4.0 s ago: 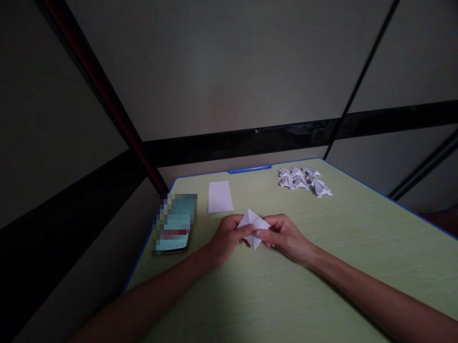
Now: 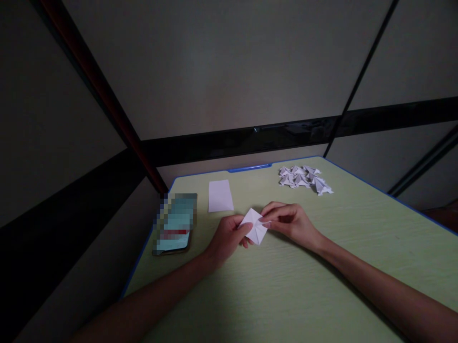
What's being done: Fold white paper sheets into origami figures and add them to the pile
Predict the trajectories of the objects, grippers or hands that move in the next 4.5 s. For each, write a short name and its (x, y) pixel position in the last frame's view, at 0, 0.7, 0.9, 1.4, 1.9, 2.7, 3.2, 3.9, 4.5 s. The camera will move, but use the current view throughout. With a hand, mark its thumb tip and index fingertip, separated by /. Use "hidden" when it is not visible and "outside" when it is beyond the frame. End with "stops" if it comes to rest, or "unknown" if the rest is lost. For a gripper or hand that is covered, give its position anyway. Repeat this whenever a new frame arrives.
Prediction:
white folded origami paper: (254, 226) (255, 227) (254, 224) (252, 224) (252, 225) (256, 240) (254, 231) (253, 228) (254, 227)
left hand: (254, 224)/(256, 231) (256, 225)/(254, 236) (255, 221)/(255, 231) (256, 225)/(255, 229) (255, 224)/(255, 232) (258, 236)/(257, 243) (260, 238)/(260, 235) (260, 232)/(258, 234) (255, 228)/(261, 231)
right hand: (263, 225)/(260, 222) (264, 226)/(262, 226) (264, 224)/(261, 223) (263, 223)/(258, 224) (263, 225)/(260, 222) (263, 236)/(262, 237) (263, 228)/(264, 230) (257, 229)/(261, 226) (259, 222)/(264, 222)

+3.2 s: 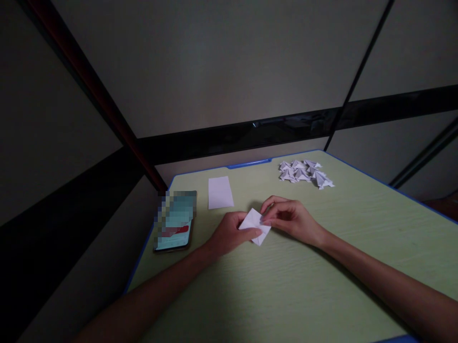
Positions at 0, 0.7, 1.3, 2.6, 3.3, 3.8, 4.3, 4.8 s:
left hand: (261, 233)/(261, 230) (261, 227)/(258, 230) (255, 224)/(262, 227) (258, 222)/(257, 229) (258, 224)/(257, 230) (258, 232)/(259, 239) (261, 234)/(261, 238) (260, 230)/(258, 233)
right hand: (264, 223)/(264, 225) (258, 224)/(262, 222) (260, 218)/(265, 217) (257, 220)/(262, 221) (261, 222)/(268, 227) (267, 233)/(269, 237) (264, 232)/(273, 239) (262, 226)/(274, 237)

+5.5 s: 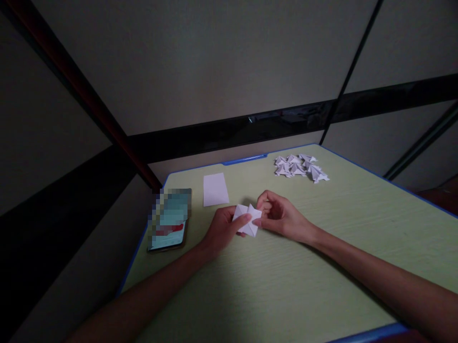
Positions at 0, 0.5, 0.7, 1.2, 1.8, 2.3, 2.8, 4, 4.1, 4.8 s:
left hand: (253, 216)/(252, 224) (254, 221)/(257, 221) (255, 221)/(258, 221) (253, 219)/(256, 222) (250, 218)/(255, 218) (249, 215)/(253, 214) (251, 218)/(256, 212) (251, 216)/(253, 224) stops
right hand: (254, 225)/(261, 211) (255, 216)/(257, 208) (254, 217)/(261, 213) (254, 218)/(262, 224) (256, 217)/(259, 220) (253, 212)/(260, 222) (257, 214)/(260, 219) (256, 216)/(255, 222) (256, 215)/(256, 220) (254, 218)/(261, 218)

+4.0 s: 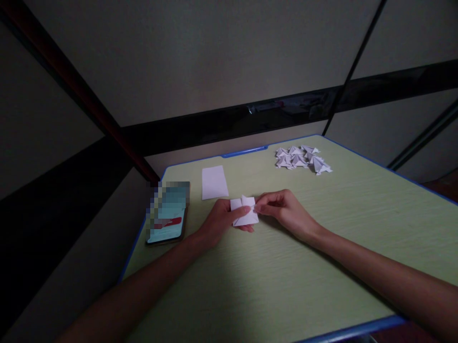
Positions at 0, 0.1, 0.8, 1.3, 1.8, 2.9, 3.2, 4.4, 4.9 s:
white folded origami paper: (244, 211) (244, 211) (244, 212) (245, 218) (247, 218) (249, 215) (250, 218) (252, 218) (246, 208)
left hand: (251, 208)/(253, 216) (251, 208)/(253, 216) (251, 208)/(253, 214) (254, 215)/(256, 223) (253, 220)/(252, 229) (257, 217)/(255, 224) (256, 222)/(257, 226) (257, 220)/(255, 221) (251, 211)/(253, 212)
right hand: (256, 209)/(255, 215) (256, 208)/(256, 213) (254, 210)/(261, 211) (251, 217)/(261, 219) (257, 216)/(261, 223) (255, 213)/(266, 216) (258, 216)/(266, 220) (252, 209)/(263, 218) (249, 225)/(255, 215)

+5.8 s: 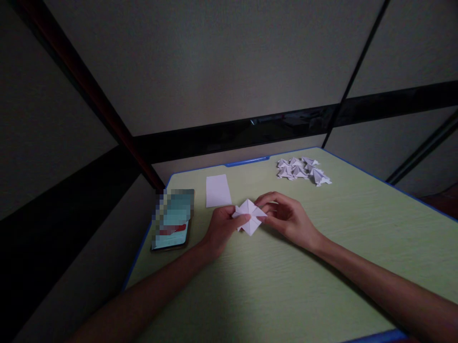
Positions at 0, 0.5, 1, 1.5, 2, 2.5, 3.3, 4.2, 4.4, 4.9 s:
white folded origami paper: (250, 217) (251, 226) (250, 230) (253, 230) (255, 230) (255, 236) (258, 235) stops
left hand: (250, 216)/(247, 222) (254, 226)/(253, 230) (252, 229)/(251, 232) (257, 230)/(257, 233) (256, 226)/(256, 234) (257, 227)/(252, 237) (260, 233)/(257, 239) stops
right hand: (259, 218)/(258, 209) (261, 227)/(256, 221) (261, 228)/(257, 223) (255, 218)/(259, 221) (255, 218)/(259, 222) (255, 220)/(261, 225) (254, 219)/(258, 224) (255, 223)/(261, 226) (255, 222)/(260, 225) (253, 220)/(259, 224)

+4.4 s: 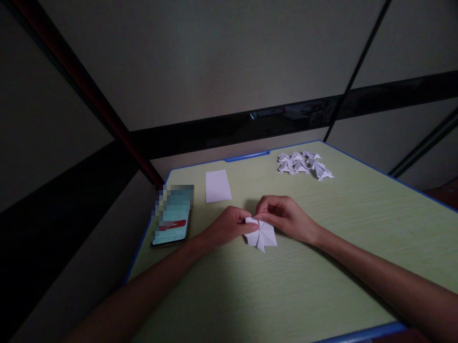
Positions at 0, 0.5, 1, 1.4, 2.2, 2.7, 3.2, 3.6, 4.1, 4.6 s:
white folded origami paper: (260, 233) (261, 231) (258, 229) (257, 229) (256, 229) (255, 231) (255, 229) (250, 218) stops
left hand: (259, 228)/(259, 234) (257, 228)/(256, 234) (260, 223)/(255, 234) (261, 224)/(253, 234) (262, 223)/(255, 233) (259, 219)/(254, 232) (261, 222)/(260, 228) (249, 206)/(246, 220) (256, 216)/(257, 220) (254, 218)/(257, 220)
right hand: (256, 217)/(261, 220) (254, 215)/(260, 219) (257, 212)/(260, 218) (259, 215)/(261, 216) (256, 219)/(265, 223) (256, 216)/(267, 227) (255, 213)/(264, 224) (256, 218)/(263, 207) (257, 213)/(262, 209) (262, 218)/(266, 224)

